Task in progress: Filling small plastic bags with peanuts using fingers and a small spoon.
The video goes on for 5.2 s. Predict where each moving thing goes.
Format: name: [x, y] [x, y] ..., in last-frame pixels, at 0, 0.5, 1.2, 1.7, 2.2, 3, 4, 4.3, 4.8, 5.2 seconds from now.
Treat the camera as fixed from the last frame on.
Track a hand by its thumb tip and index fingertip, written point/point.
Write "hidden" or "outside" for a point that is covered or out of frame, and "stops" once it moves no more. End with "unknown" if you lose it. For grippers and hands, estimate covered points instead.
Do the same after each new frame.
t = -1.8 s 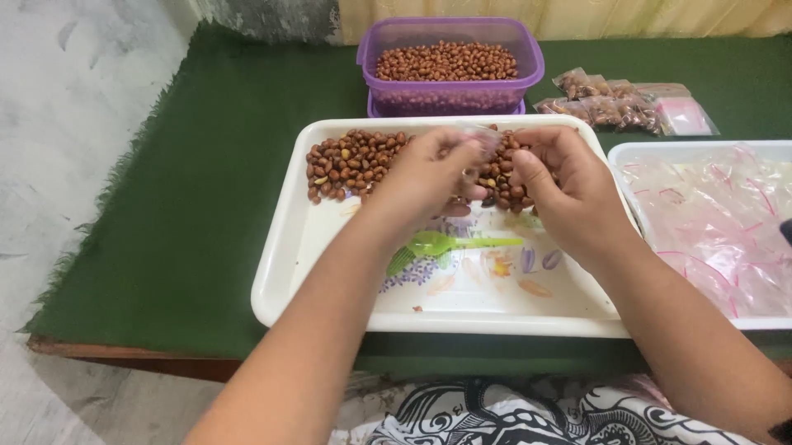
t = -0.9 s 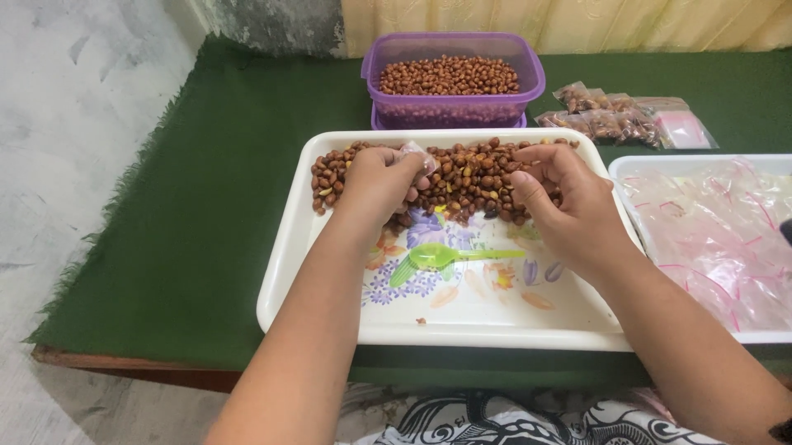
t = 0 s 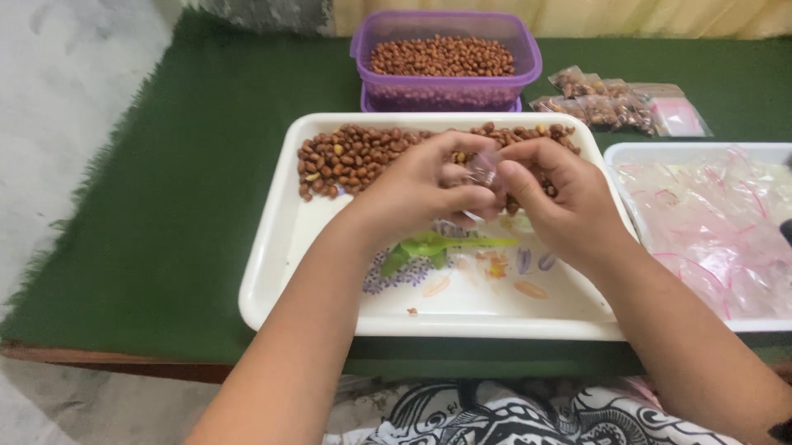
small clear zip bag filled with peanuts: [483, 177] [486, 190] [490, 174] [494, 162] [498, 161] [484, 168] [486, 173] [492, 176] [489, 182] [483, 184]
left hand: [489, 199]/[484, 143] [492, 205]/[497, 178] [484, 190]/[483, 175] [494, 200]/[490, 159] [491, 183]/[488, 166] [482, 175]/[478, 171] [484, 174]/[483, 167] [488, 175]/[487, 166] [484, 177]/[482, 168] [483, 172]/[480, 168]
right hand: [502, 171]/[492, 164] [498, 179]/[495, 181] [493, 184]/[495, 175] [493, 185]/[496, 180] [494, 182]/[497, 185] [493, 186]/[490, 181] [488, 189]/[485, 177] [491, 191]/[495, 181] [503, 180]/[495, 176] [499, 179]/[490, 177]

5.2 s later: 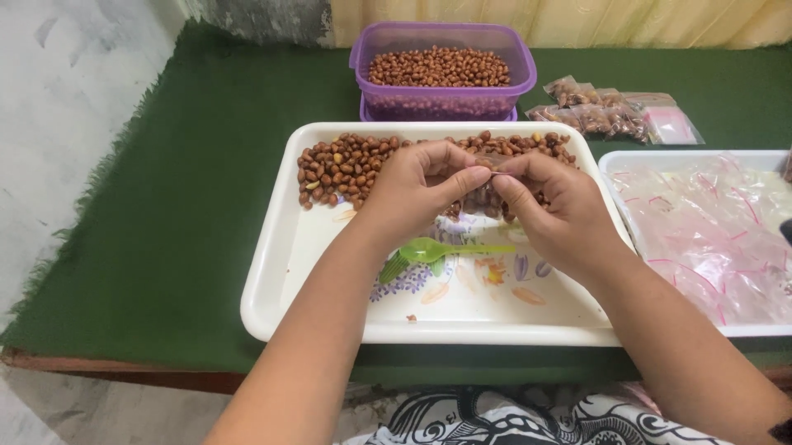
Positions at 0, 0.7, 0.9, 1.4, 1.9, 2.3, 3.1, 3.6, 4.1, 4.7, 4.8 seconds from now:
small clear zip bag filled with peanuts: [484, 188] [483, 190] [482, 189] [487, 189] [476, 164] [436, 154] [417, 157] [410, 154] [421, 151] [417, 155] [408, 155]
left hand: [484, 175]/[480, 172] [476, 175]/[474, 181] [483, 178]/[478, 181] [480, 178]/[477, 181] [476, 160]/[471, 162] [440, 145]/[434, 142] [427, 164]/[424, 143] [421, 168]/[423, 146] [427, 158]/[413, 134] stops

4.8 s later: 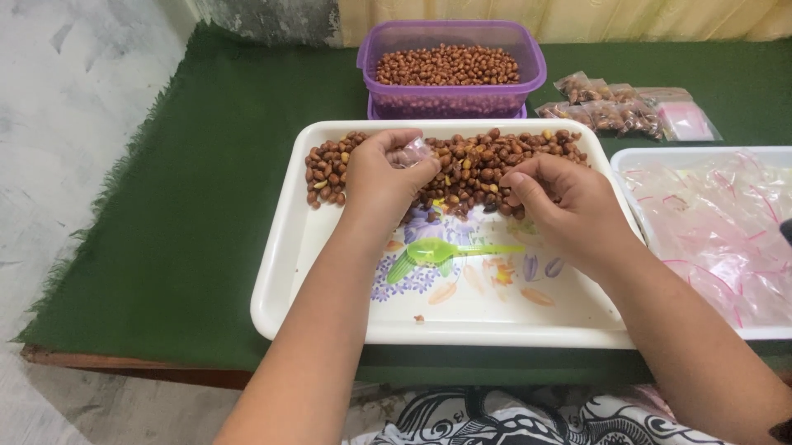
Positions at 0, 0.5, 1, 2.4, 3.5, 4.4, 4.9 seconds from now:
small clear zip bag filled with peanuts: [413, 156] [467, 167] [494, 185] [492, 182] [488, 183] [499, 180] [496, 184]
left hand: [432, 166]/[416, 138] [463, 153]/[466, 128] [496, 201]/[494, 159] [487, 208]/[487, 156] [494, 202]/[504, 159] [490, 189]/[487, 180] [495, 189]/[490, 181]
right hand: [514, 182]/[504, 188] [502, 186]/[499, 185] [517, 175]/[510, 177] [503, 185]/[498, 188] [494, 192]/[495, 188] [511, 176]/[509, 177] [508, 183]/[504, 180]

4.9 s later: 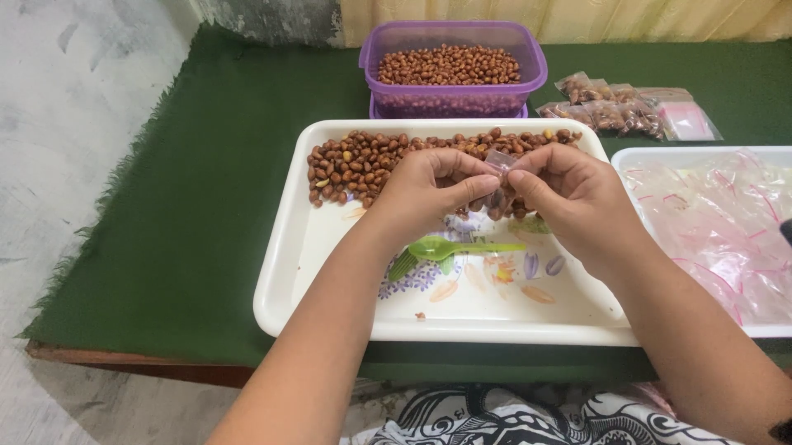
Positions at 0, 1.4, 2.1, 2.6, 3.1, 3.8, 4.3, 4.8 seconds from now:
left hand: [496, 187]/[491, 179] [486, 171]/[485, 168] [498, 194]/[490, 159] [493, 197]/[493, 150] [485, 162]/[481, 158] [490, 171]/[482, 170] [483, 166]/[478, 168] [498, 200]/[492, 165]
right hand: [509, 180]/[506, 178] [511, 177]/[509, 176] [508, 178]/[504, 177] [504, 185]/[502, 182] [521, 173]/[514, 172] [502, 180]/[503, 179] [506, 184]/[515, 158] [507, 182]/[504, 184]

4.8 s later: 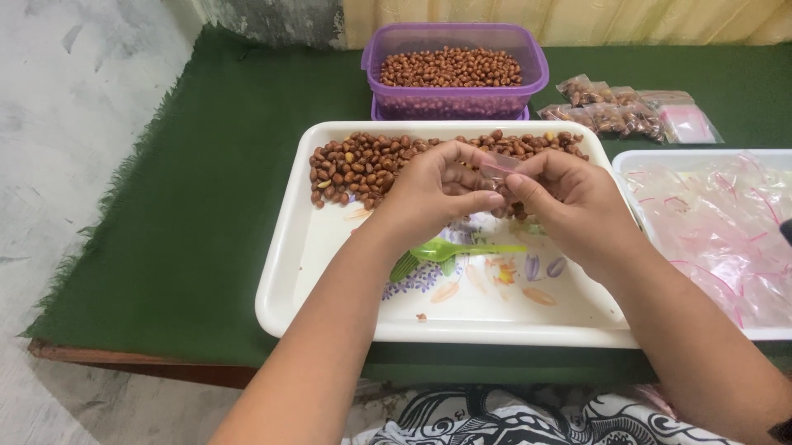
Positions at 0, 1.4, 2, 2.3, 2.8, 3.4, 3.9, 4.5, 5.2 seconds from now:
left hand: [500, 202]/[494, 167] [491, 202]/[485, 153] [496, 210]/[493, 160] [490, 177]/[490, 173] [487, 175]/[488, 174] [497, 202]/[495, 161] [503, 210]/[500, 157] [506, 202]/[500, 154] [495, 181]/[488, 152]
right hand: [510, 184]/[506, 186] [500, 194]/[499, 188] [519, 177]/[511, 178] [519, 178]/[513, 180] [511, 182]/[515, 183] [503, 187]/[501, 190] [519, 175]/[514, 181] [523, 171]/[518, 179] [516, 178]/[512, 182]

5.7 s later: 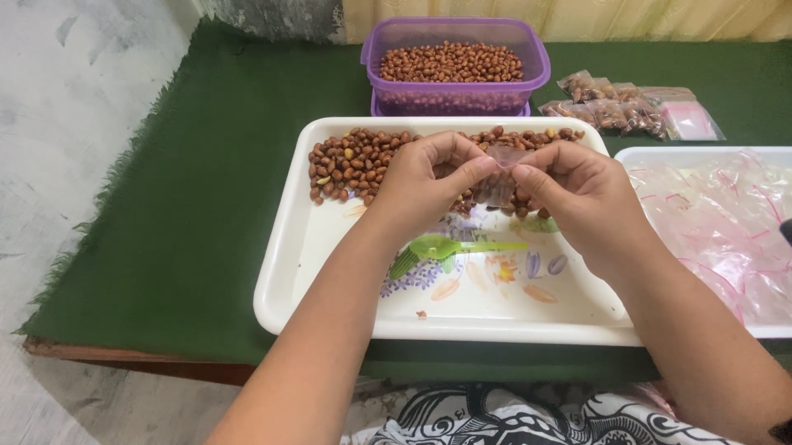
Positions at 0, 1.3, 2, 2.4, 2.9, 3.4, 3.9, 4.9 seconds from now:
small clear zip bag filled with peanuts: [499, 177] [607, 95] [564, 77] [557, 78] outside stops
small empty clear zip bag: hidden hidden hidden hidden hidden [590, 140] [523, 139] [516, 171]
left hand: [488, 164]/[485, 166] [588, 104]/[574, 115] [524, 79]/[518, 88] [509, 81]/[511, 91] [522, 77]/[515, 64] [512, 124]/[511, 117] [502, 146]/[498, 155] [495, 169]/[492, 172]
right hand: [518, 175]/[517, 174] [631, 91]/[631, 82] [554, 129]/[558, 116] [548, 134]/[551, 116] [568, 135]/[566, 118] [606, 124]/[615, 127] [558, 125]/[555, 117] [499, 202]/[516, 130]

